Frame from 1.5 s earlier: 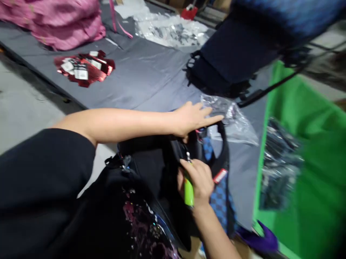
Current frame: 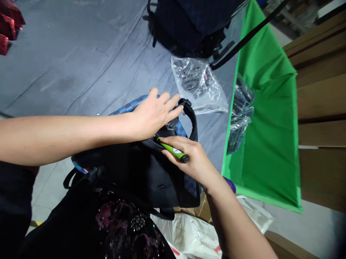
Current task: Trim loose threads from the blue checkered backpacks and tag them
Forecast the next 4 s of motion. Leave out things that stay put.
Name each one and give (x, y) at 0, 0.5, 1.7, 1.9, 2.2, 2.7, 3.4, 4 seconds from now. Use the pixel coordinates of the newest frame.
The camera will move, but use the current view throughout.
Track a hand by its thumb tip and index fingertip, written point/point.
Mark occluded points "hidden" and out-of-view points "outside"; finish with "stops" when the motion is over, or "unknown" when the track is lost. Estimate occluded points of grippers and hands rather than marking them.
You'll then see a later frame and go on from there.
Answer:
blue checkered backpack with black back panel: (139, 157) (138, 155) (128, 155) (129, 155) (128, 155) (129, 155) (130, 169) (131, 192)
green thread trimming tool: (172, 150) (172, 148) (165, 150) (166, 150) (163, 148) (163, 146) (162, 161) (138, 163)
left hand: (167, 132)/(186, 109) (167, 128)/(186, 108) (161, 126)/(178, 109) (159, 123)/(178, 109) (159, 124)/(179, 109) (160, 125)/(180, 109) (140, 139)/(175, 113) (100, 137)/(137, 100)
right hand: (166, 151)/(160, 142) (164, 148)/(159, 142) (157, 140)/(154, 140) (157, 141)/(156, 140) (156, 141)/(154, 138) (156, 141)/(154, 139) (153, 153)/(151, 150) (129, 159)/(129, 154)

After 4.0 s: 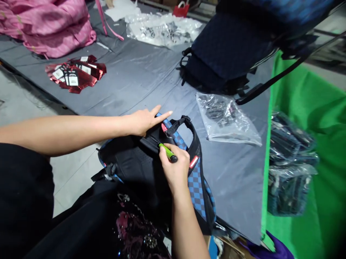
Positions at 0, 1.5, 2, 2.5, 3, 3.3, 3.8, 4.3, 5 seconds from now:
blue checkered backpack with black back panel: (157, 176) (141, 157) (139, 153) (140, 150) (139, 151) (138, 150) (139, 150) (142, 150) (145, 152)
green thread trimming tool: (168, 152) (151, 138) (152, 137) (151, 136) (151, 136) (149, 134) (151, 136) (153, 138) (156, 139)
left hand: (143, 133)/(173, 113) (141, 125)/(156, 107) (141, 123)/(157, 107) (143, 125)/(158, 108) (143, 126)/(158, 108) (144, 126)/(158, 107) (145, 126)/(160, 106) stops
right hand: (163, 146)/(161, 146) (144, 133)/(145, 132) (146, 136)/(149, 134) (147, 137)/(145, 130) (149, 138)/(146, 132) (147, 137)/(144, 131) (149, 137)/(145, 131) (151, 138)/(147, 131) (152, 139)/(148, 131)

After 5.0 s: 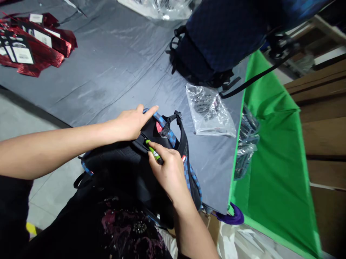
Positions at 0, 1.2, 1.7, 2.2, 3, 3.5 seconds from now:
blue checkered backpack with black back panel: (141, 167) (159, 159) (162, 166) (165, 172) (148, 245) (134, 187)
green thread trimming tool: (154, 151) (239, 136) (244, 143) (249, 149) (234, 227) hidden
left hand: (137, 129)/(156, 107) (152, 124)/(169, 103) unknown
right hand: (148, 151)/(144, 141) (223, 127)/(221, 120) unknown

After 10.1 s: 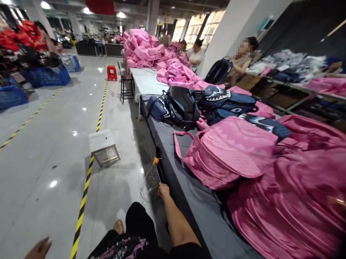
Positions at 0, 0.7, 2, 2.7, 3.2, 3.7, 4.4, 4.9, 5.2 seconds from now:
yellow air blow gun with hose: hidden (157, 123) hidden (168, 89) (163, 83) (168, 83) (171, 81) (174, 85) (169, 85)
blue checkered shark-mouth backpack: (182, 106) (182, 106) (189, 101) (162, 103) (162, 103) (160, 99) (163, 101) stops

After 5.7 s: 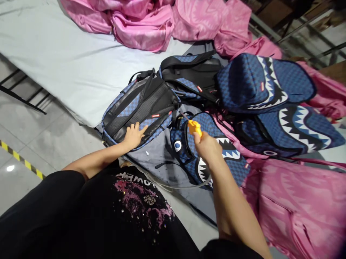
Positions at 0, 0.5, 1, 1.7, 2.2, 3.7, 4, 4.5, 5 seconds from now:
yellow air blow gun with hose: (195, 129) (147, 163) (142, 152) (145, 160) (145, 165) (138, 175) (141, 190) (146, 172) (151, 153)
blue checkered shark-mouth backpack: (139, 112) (144, 110) (146, 110) (147, 107) (149, 108) (142, 114) (140, 116) (148, 121) (142, 109)
left hand: (144, 136)/(147, 127) (110, 112)/(114, 115) (121, 107)/(131, 118) (119, 105)/(134, 120) (123, 107)/(134, 122) (131, 158)/(132, 157) (125, 137)/(137, 130) (148, 137)/(152, 140) (154, 108)/(148, 111)
right hand: (187, 136)/(190, 141) (145, 171)/(149, 174) (139, 157)/(145, 156) (140, 164)/(143, 166) (138, 171)/(140, 173) (136, 183)/(135, 180) (140, 195)/(139, 189) unknown

